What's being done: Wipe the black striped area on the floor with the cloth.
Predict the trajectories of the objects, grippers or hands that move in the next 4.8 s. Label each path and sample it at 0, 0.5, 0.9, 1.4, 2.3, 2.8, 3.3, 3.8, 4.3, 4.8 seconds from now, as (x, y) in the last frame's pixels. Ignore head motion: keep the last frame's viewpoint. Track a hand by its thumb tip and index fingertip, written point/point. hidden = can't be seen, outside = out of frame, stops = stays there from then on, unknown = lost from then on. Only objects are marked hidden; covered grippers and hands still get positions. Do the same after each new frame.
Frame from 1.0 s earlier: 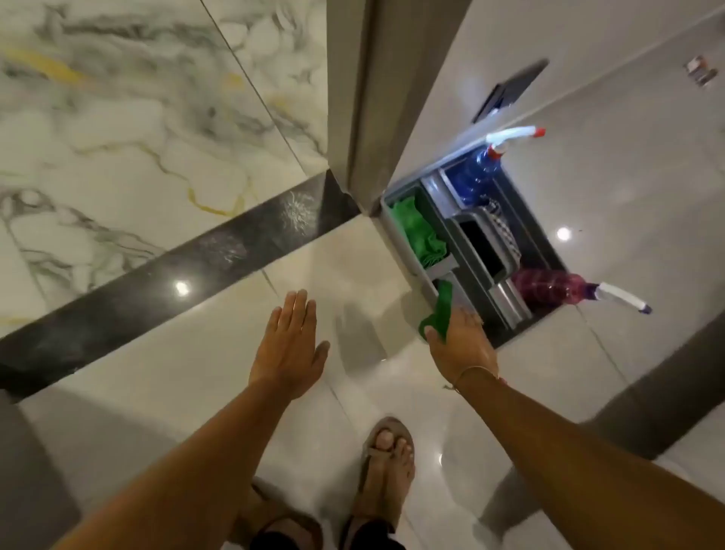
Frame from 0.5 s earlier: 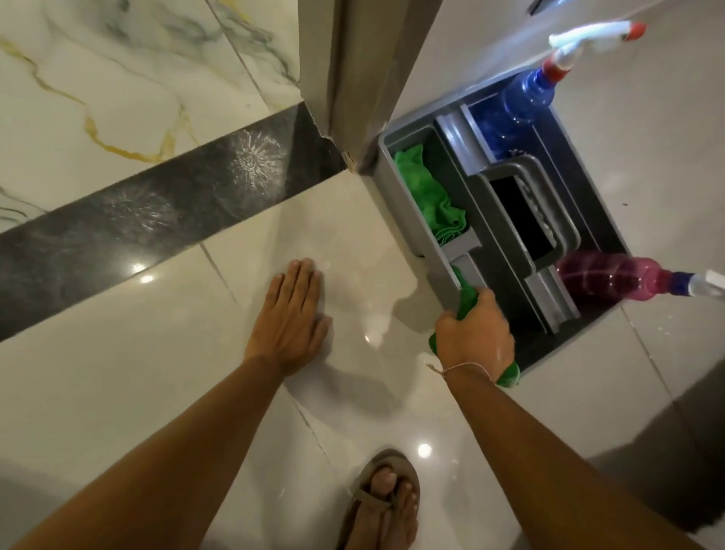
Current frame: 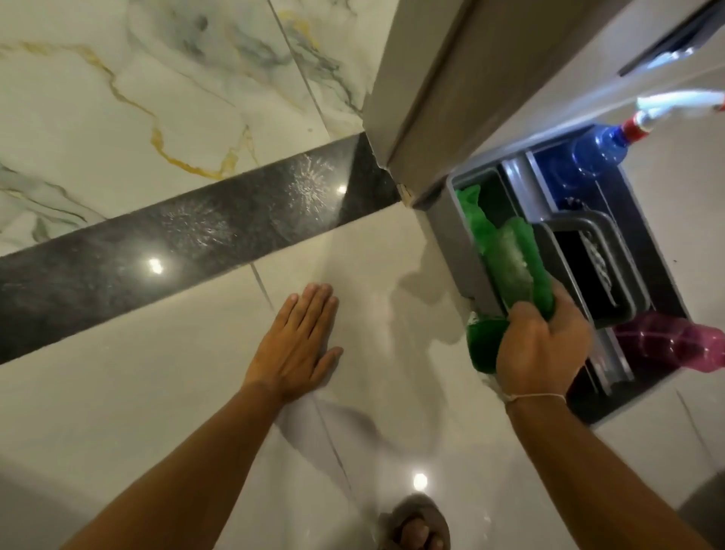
green cleaning cloth: (512, 289) (374, 214) (337, 223) (338, 195) (181, 235) (20, 265) outside outside (55, 294) (171, 226)
left hand: (338, 345)/(329, 297) (287, 350)/(277, 302) (283, 350)/(272, 301) (224, 377)/(204, 332) (49, 422)/outside outside outside outside (37, 452)/outside (146, 391)/(99, 362)
right hand: (518, 312)/(525, 271) (346, 241)/(362, 195) (337, 278)/(310, 228) (331, 240)/(315, 183) (162, 275)/(153, 214) (10, 324)/outside outside outside (97, 348)/(23, 318) (172, 280)/(135, 225)

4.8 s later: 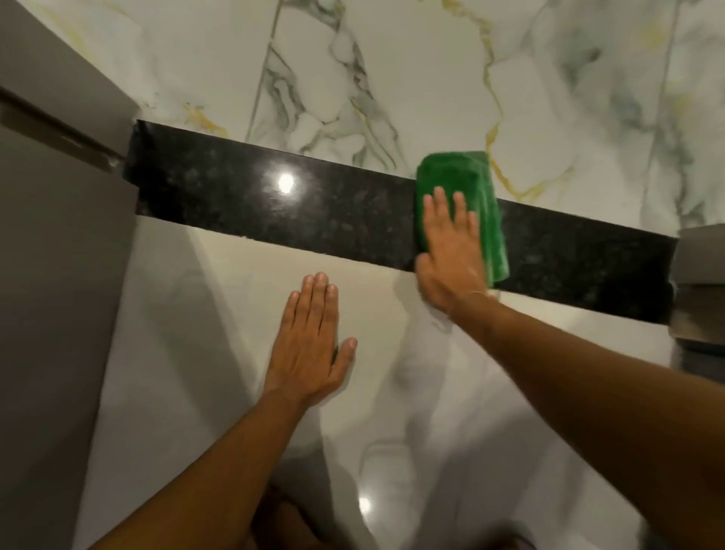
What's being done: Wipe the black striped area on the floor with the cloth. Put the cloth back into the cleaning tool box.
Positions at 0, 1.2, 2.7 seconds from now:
green cleaning cloth: (461, 215) (650, 370) outside
left hand: (348, 336)/(327, 286) (510, 405)/(525, 351) (574, 429)/(595, 374)
right hand: (425, 259)/(431, 196) (605, 398)/(630, 346) outside

